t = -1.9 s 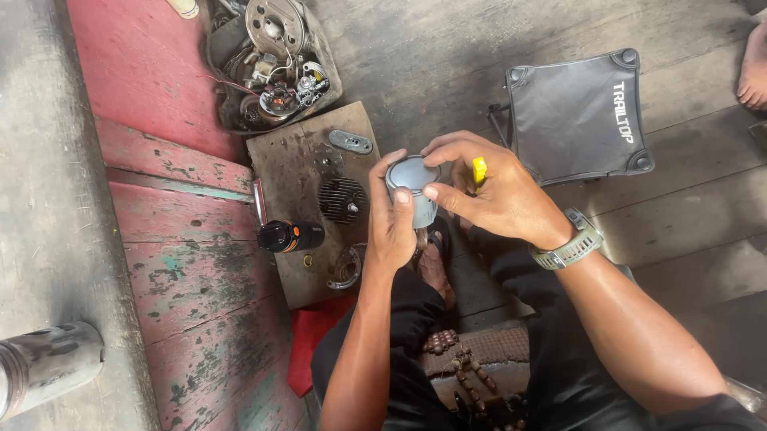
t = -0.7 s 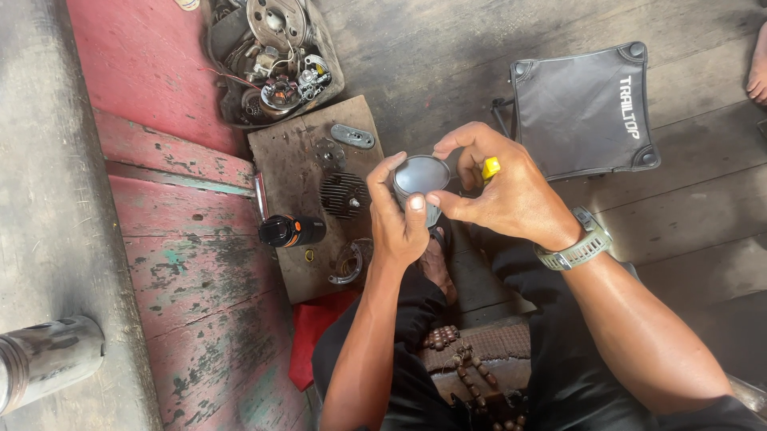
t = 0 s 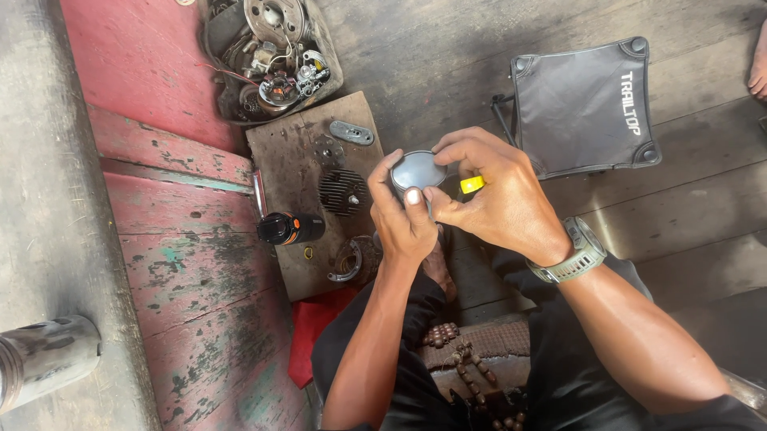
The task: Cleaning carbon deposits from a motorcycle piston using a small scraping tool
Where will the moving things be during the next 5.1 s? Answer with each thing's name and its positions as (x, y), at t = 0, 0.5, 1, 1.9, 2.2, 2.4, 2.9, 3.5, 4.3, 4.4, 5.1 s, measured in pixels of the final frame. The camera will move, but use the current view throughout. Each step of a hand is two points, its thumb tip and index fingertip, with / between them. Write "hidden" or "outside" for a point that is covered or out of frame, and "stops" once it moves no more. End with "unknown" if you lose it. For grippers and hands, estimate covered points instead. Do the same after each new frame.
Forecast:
silver piston with connecting rod: (418, 178) (417, 177) (422, 188) (421, 192) (422, 193) (420, 190) (417, 187) (423, 187) (426, 185) (425, 186) (427, 193)
yellow-handled wire brush: (472, 184) (464, 191) (480, 192) (487, 206) (488, 203) (486, 202) (481, 189) (471, 206) (475, 202) (474, 199) (477, 206)
left hand: (412, 192)/(397, 155) (407, 192)/(399, 157) (406, 189)/(406, 159) (409, 186)/(407, 157) (416, 192)/(411, 160) (413, 191)/(405, 156) (425, 205)/(393, 160) (426, 209)/(398, 158) (419, 201)/(408, 156) (418, 199)/(408, 159) (407, 198)/(413, 161)
right hand: (430, 190)/(432, 158) (427, 188)/(439, 164) (442, 185)/(439, 180) (444, 188)/(431, 197) (445, 188)/(438, 198) (445, 188)/(439, 196) (439, 207)/(439, 183) (436, 203)/(445, 186) (441, 201)/(454, 194) (448, 202)/(453, 198) (461, 196)/(450, 199)

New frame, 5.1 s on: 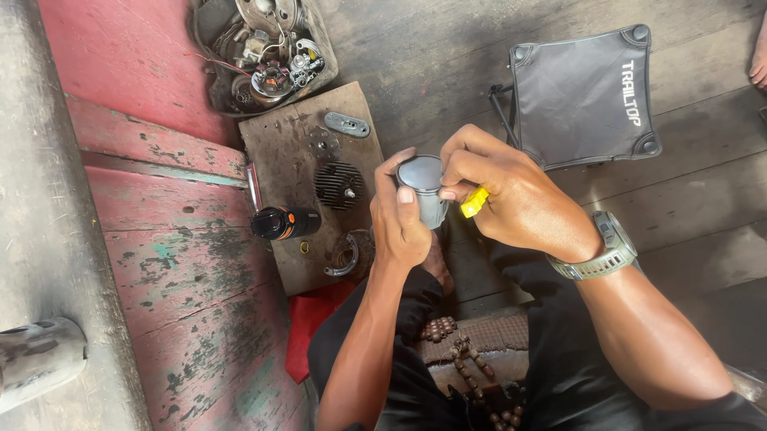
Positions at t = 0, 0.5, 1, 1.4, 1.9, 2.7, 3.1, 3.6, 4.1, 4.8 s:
yellow-handled wire brush: (475, 201) (480, 193) (488, 204) (484, 193) (477, 199) (485, 204) (493, 193) (478, 190) (486, 191) (487, 185)
left hand: (403, 193)/(409, 155) (385, 189)/(404, 148) (414, 188)/(400, 145) (417, 198)/(401, 156) (428, 206)/(397, 164) (432, 208)/(400, 164) (419, 205)/(407, 163) (431, 203)/(401, 164) (431, 204)/(397, 164) (440, 205)/(399, 169)
right hand: (458, 191)/(447, 194) (450, 184)/(438, 187) (455, 187)/(443, 191) (443, 199)/(442, 185) (433, 205)/(462, 191) (442, 203)/(477, 193) (462, 201)/(467, 189) (457, 197)/(468, 196) (455, 203)/(432, 156) (460, 207)/(425, 156)

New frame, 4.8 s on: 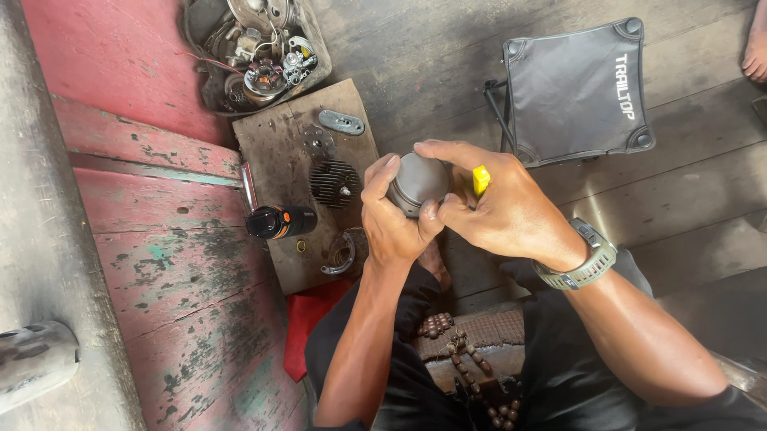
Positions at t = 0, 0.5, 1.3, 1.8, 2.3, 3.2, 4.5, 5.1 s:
silver piston with connecting rod: (419, 183) (422, 182) (419, 185) (425, 178) (419, 176) (399, 171) (393, 175) (396, 177)
yellow-handled wire brush: (481, 181) (483, 172) (485, 162) (491, 149) (498, 139) (504, 113) (462, 144) (466, 155)
left hand: (434, 201)/(392, 165) (433, 203)/(394, 162) (398, 188)/(402, 151) (441, 194)/(418, 142) (419, 181)/(424, 142) (367, 157)/(405, 136) (356, 164)/(400, 140) (364, 166)/(402, 144)
right hand: (454, 202)/(418, 152) (454, 198)/(423, 154) (447, 185)/(423, 139) (452, 177)/(430, 129) (450, 161)/(436, 132) (495, 101)/(469, 118) (461, 136)/(456, 146) (448, 152)/(459, 169)

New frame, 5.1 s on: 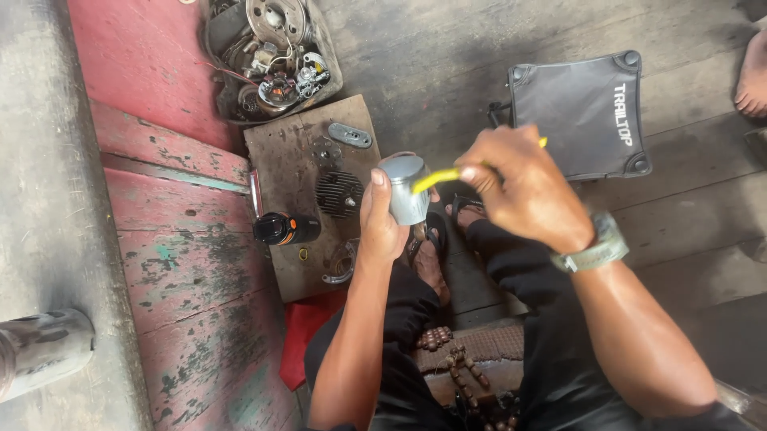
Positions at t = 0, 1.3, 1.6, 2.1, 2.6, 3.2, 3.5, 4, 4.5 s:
yellow-handled wire brush: (473, 169) (488, 154) stops
left hand: (376, 176)/(412, 157) (367, 172)/(412, 145) (363, 173)/(415, 148) (370, 173)/(406, 144) (370, 173)/(421, 148) (377, 171)/(417, 145) (370, 171)/(413, 144) stops
right hand: (456, 166)/(466, 182) (463, 158)/(482, 163) (460, 159)/(481, 159) (455, 167)/(474, 164) (459, 166)/(477, 168) (457, 170)/(474, 173) (455, 170)/(468, 172) (457, 163)/(473, 163) (454, 165)/(468, 167)

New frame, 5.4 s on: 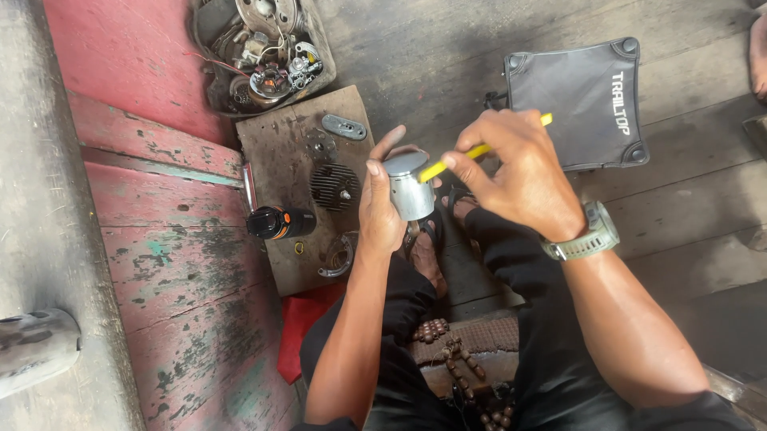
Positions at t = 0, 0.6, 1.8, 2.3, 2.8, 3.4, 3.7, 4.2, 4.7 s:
yellow-handled wire brush: (479, 151) (482, 147) (478, 156) (462, 172) (480, 151) (480, 151) (479, 152) (465, 168) (468, 165)
left hand: (368, 166)/(401, 130) (368, 166)/(396, 133) (359, 162)/(401, 133) (354, 163)/(396, 135) stops
right hand: (444, 157)/(456, 153) (449, 152)/(461, 154) (441, 168)/(460, 174) (432, 186)/(451, 193) (447, 158)/(467, 169) (447, 159)/(467, 169) (446, 161)/(465, 169) (434, 182)/(455, 189) (438, 175)/(459, 187)

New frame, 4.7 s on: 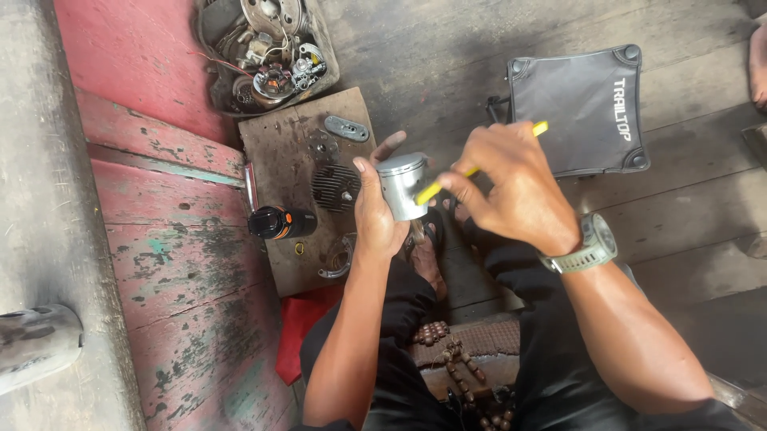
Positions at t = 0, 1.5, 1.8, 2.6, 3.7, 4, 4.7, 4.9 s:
yellow-handled wire brush: (472, 168) (483, 157) (484, 156) (484, 153) (479, 158) (478, 160) (478, 159) (466, 175)
right hand: (441, 177)/(463, 189) (449, 162)/(468, 175) (446, 166)/(467, 178) (435, 187)/(456, 197) (444, 164)/(465, 177) (443, 171)/(464, 182) (445, 167)/(465, 178) (436, 187)/(458, 196)

